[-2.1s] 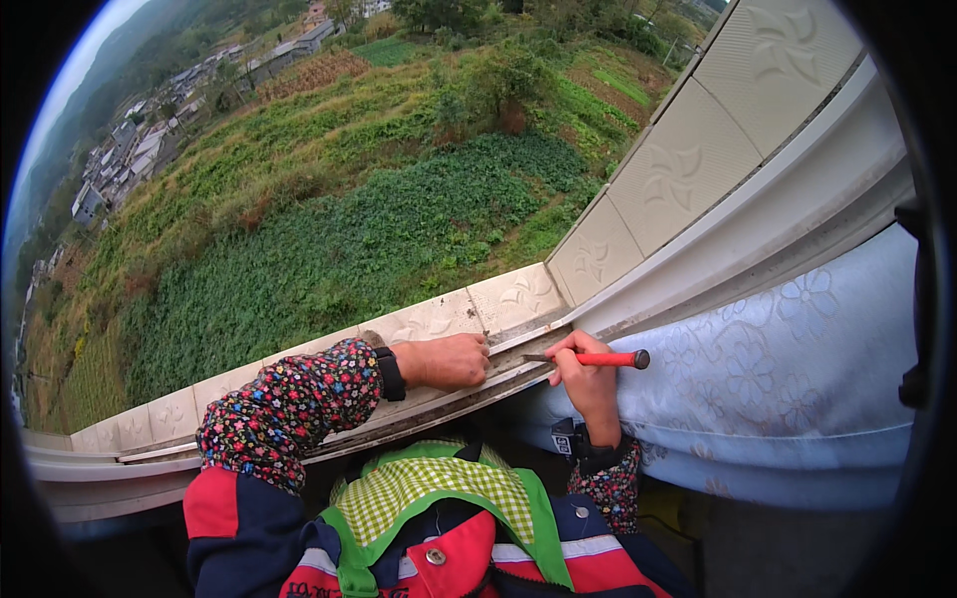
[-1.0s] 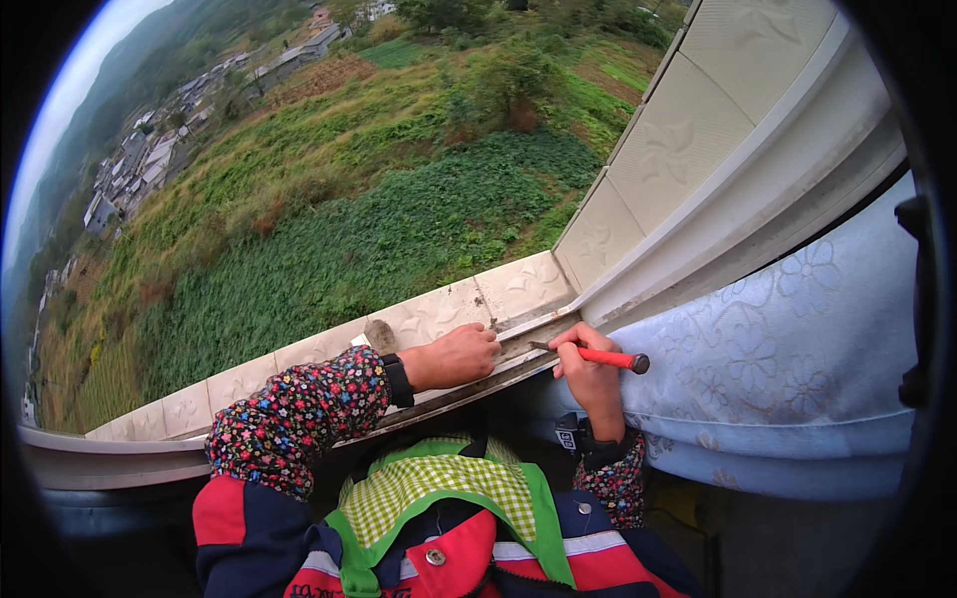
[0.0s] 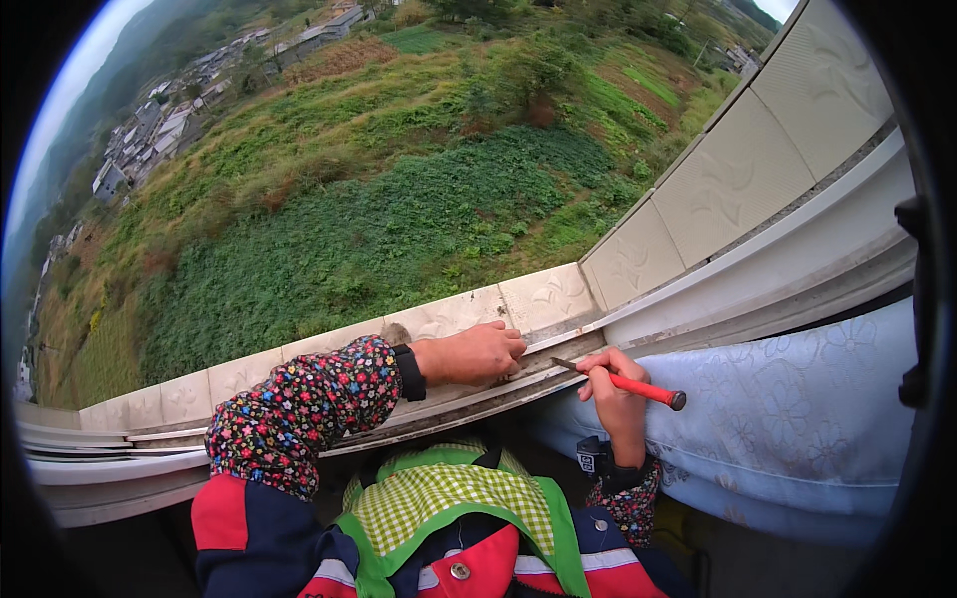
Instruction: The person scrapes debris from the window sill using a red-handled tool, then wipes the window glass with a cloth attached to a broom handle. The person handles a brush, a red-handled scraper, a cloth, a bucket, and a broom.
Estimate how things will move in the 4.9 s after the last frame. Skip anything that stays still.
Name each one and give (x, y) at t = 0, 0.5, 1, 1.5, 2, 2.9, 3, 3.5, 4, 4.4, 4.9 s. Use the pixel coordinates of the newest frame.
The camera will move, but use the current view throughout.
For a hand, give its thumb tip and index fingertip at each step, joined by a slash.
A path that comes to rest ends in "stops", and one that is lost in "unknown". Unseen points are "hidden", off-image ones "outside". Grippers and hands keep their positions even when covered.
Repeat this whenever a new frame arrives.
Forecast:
red-handled scraper: (622, 383) (626, 383) (625, 381) (601, 392) (602, 390) (612, 382) (612, 382) (611, 388) (607, 393) stops
wooden-handled paint brush: (392, 335) (392, 335) (392, 335) (392, 335) (388, 348) (384, 363) (382, 363) (446, 319) (494, 288) (526, 321) (485, 335)
left hand: (498, 379)/(501, 374) (491, 392)/(493, 388) (489, 390)/(485, 384) (473, 290)/(477, 291) (517, 339)/(523, 340) (343, 383)/(340, 362) (352, 381)/(350, 361) (399, 334)/(393, 318) (458, 283)/(445, 275) (484, 311)/(480, 300) (450, 320)/(449, 304)

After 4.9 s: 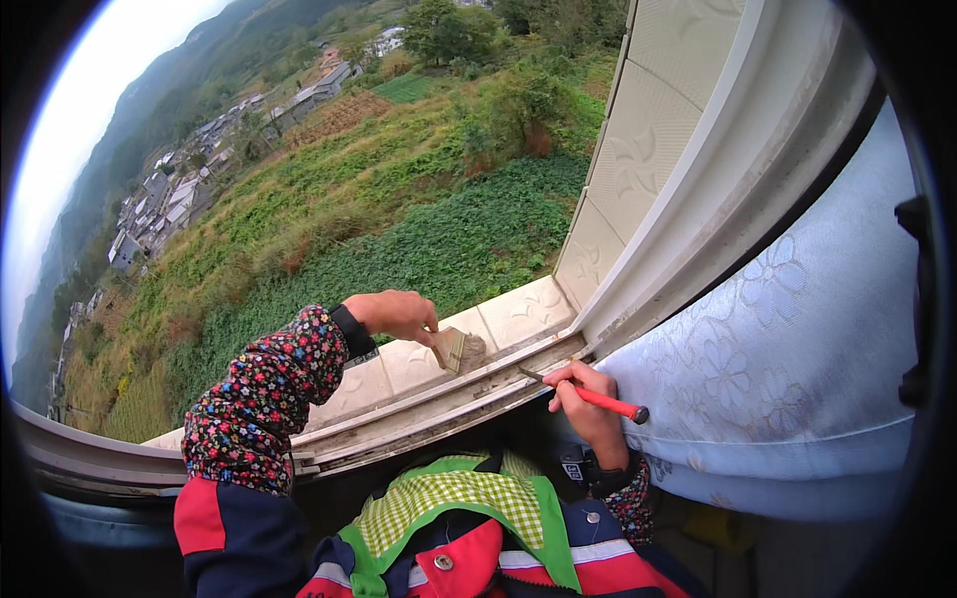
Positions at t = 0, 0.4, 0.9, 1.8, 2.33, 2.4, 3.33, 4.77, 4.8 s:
red-handled scraper: (586, 395) (547, 411) (604, 364) (554, 370) (570, 371) (579, 373) hidden (427, 461) (423, 465)
wooden-handled paint brush: (450, 348) (393, 249) (367, 381) (329, 330) (314, 342) (307, 349) hidden outside outside
left hand: (433, 344)/(433, 331) (382, 249)/(370, 246) (397, 368)/(396, 351) (372, 354)/(365, 332) (375, 371)/(362, 342) (377, 372)/(363, 345) (393, 389)/(394, 383) (437, 512)/(433, 504) (428, 518)/(422, 509)
right hand: (562, 382)/(552, 383) (517, 401)/(505, 402) (576, 359)/(562, 363) (529, 367)/(517, 374) (537, 374)/(529, 376) (554, 361)/(550, 361) (452, 398)/(448, 388) (438, 441)/(411, 436) (440, 442)/(411, 437)

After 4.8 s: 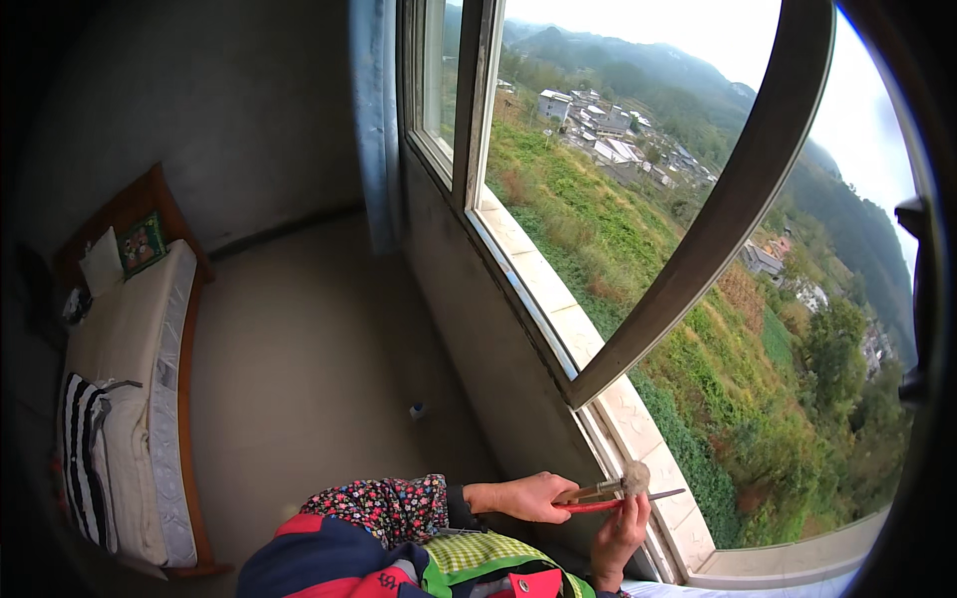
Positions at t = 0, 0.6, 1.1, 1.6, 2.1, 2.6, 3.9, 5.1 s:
red-handled scraper: (610, 504) (381, 384) (372, 399) (386, 423) (357, 433) (425, 422) (259, 497) (242, 577)
wooden-handled paint brush: (607, 489) (362, 384) (365, 399) (356, 429) (372, 433) (428, 424) (265, 503) (248, 580)
left hand: (567, 516)/(564, 508) (362, 417)/(360, 423) (367, 427)/(369, 433) (365, 448)/(372, 443) (354, 435)/(376, 456) (436, 448)/(439, 457) (282, 592)/(299, 593) (335, 551)/(337, 544)
right hand: (620, 510)/(629, 490) (444, 453)/(443, 450) (372, 410)/(361, 426) (387, 445)/(384, 450) (362, 450)/(370, 455) (429, 446)/(426, 455) (284, 497)/(289, 491) (241, 556)/(237, 554)

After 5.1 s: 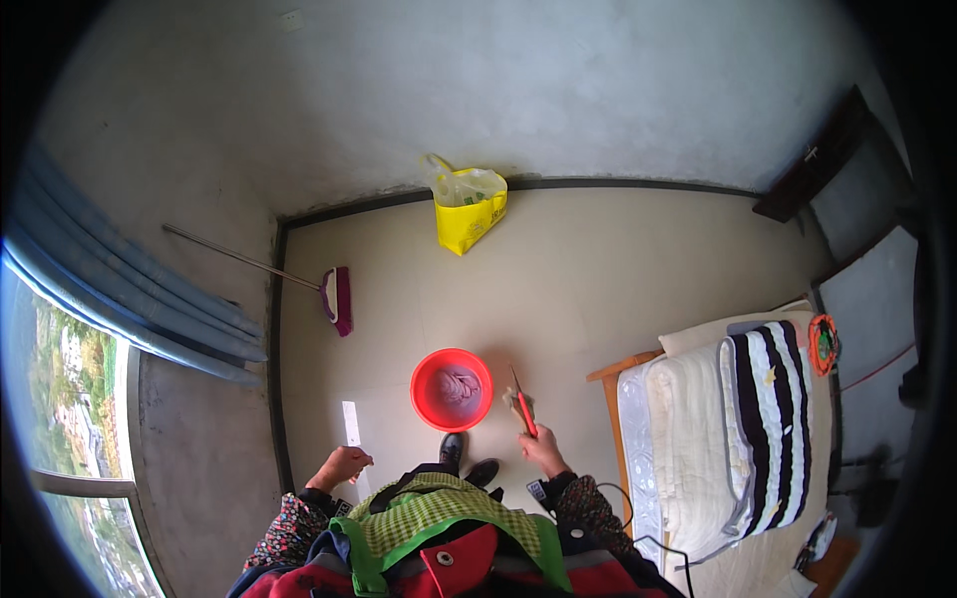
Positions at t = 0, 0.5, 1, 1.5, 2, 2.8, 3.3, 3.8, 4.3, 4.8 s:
red-handled scraper: (523, 407) (502, 325) (503, 256) (481, 214) (476, 177) (483, 214) hidden hidden hidden hidden
wooden-handled paint brush: (516, 404) (498, 329) (504, 262) (484, 217) (476, 179) (483, 213) hidden hidden hidden hidden
left hand: (371, 459)/(370, 465) (386, 435)/(391, 438) (452, 385)/(452, 392) (480, 340)/(482, 344) (469, 286)/(468, 295) (552, 315)/(525, 319) (597, 291)/(576, 295) (624, 292)/(607, 298) (576, 345)/(571, 350) (542, 417)/(540, 423)
right hand: (517, 436)/(522, 437) (509, 353)/(518, 357) (520, 259)/(527, 264) (492, 212)/(504, 215) (488, 174)/(495, 175) (492, 212)/(493, 211) (527, 214)/(527, 215) (555, 207)/(558, 207) (517, 274)/(516, 276) (486, 328)/(491, 326)

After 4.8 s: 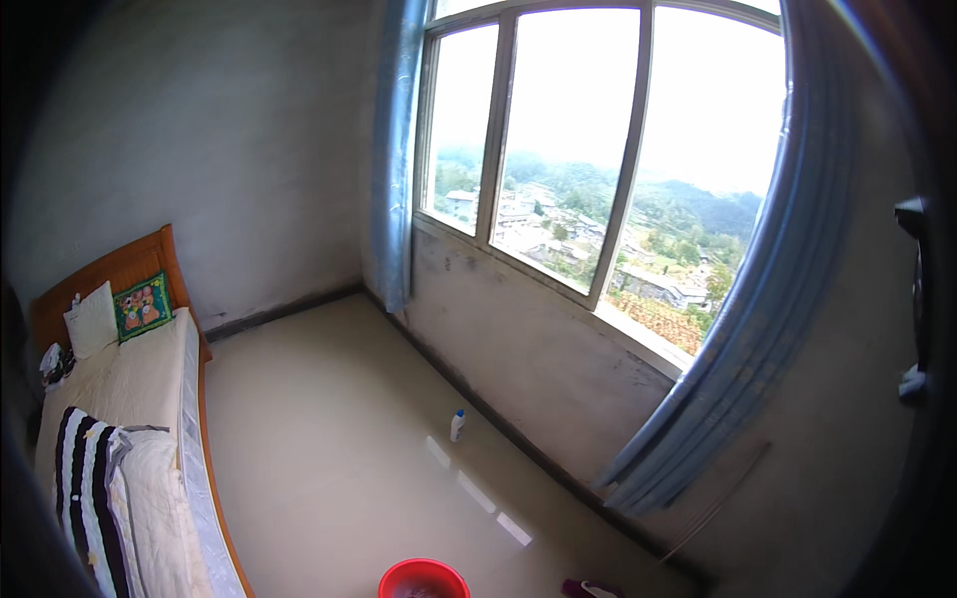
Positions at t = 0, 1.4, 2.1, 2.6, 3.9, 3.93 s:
left hand: (417, 597)/(413, 593) outside outside outside outside outside
right hand: outside outside/(441, 586) outside stops

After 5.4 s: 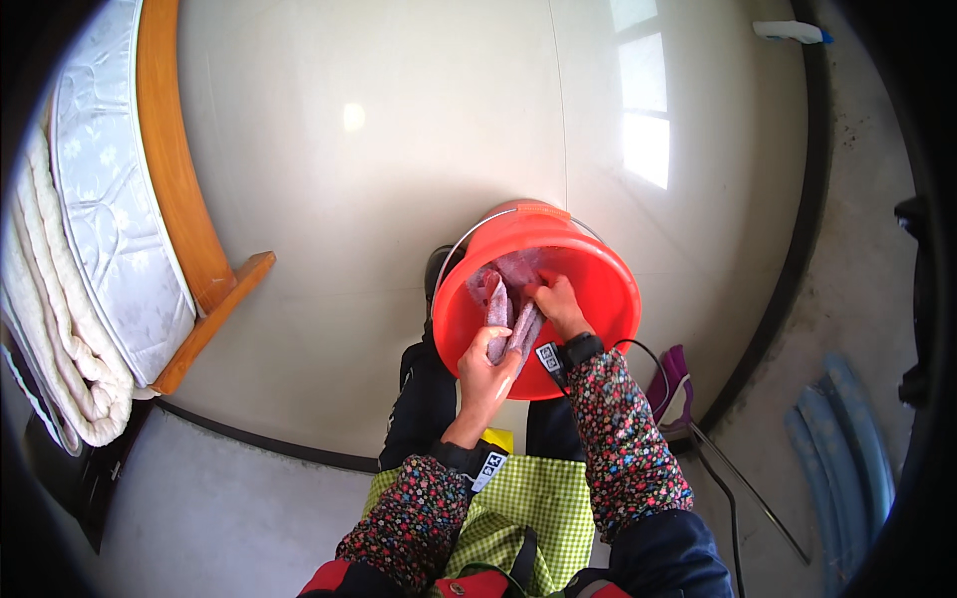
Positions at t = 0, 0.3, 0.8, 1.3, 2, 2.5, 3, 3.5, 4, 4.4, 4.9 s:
pinkish-purple cloth: (510, 303) (527, 288) (528, 375) (559, 425) (555, 445) (540, 411) (549, 446) (546, 546) (534, 468) (576, 491) outside
left hand: (514, 350)/(505, 331) (528, 352)/(491, 310) (532, 358)/(543, 353) (551, 377)/(568, 371) (542, 394)/(570, 395) (541, 373)/(540, 370) (542, 447)/(510, 372) (558, 561)/(575, 510) (551, 484)/(554, 445) (584, 558)/(603, 506) outside/(664, 597)
right hand: (527, 286)/(526, 274) (564, 285)/(562, 266) (546, 414)/(523, 398) (583, 483)/(553, 479) (608, 409)/(572, 394) (550, 372)/(542, 368) (573, 412)/(574, 382) (516, 574)/(531, 511) (524, 471)/(554, 420) (589, 452)/(614, 419) outside/(739, 545)

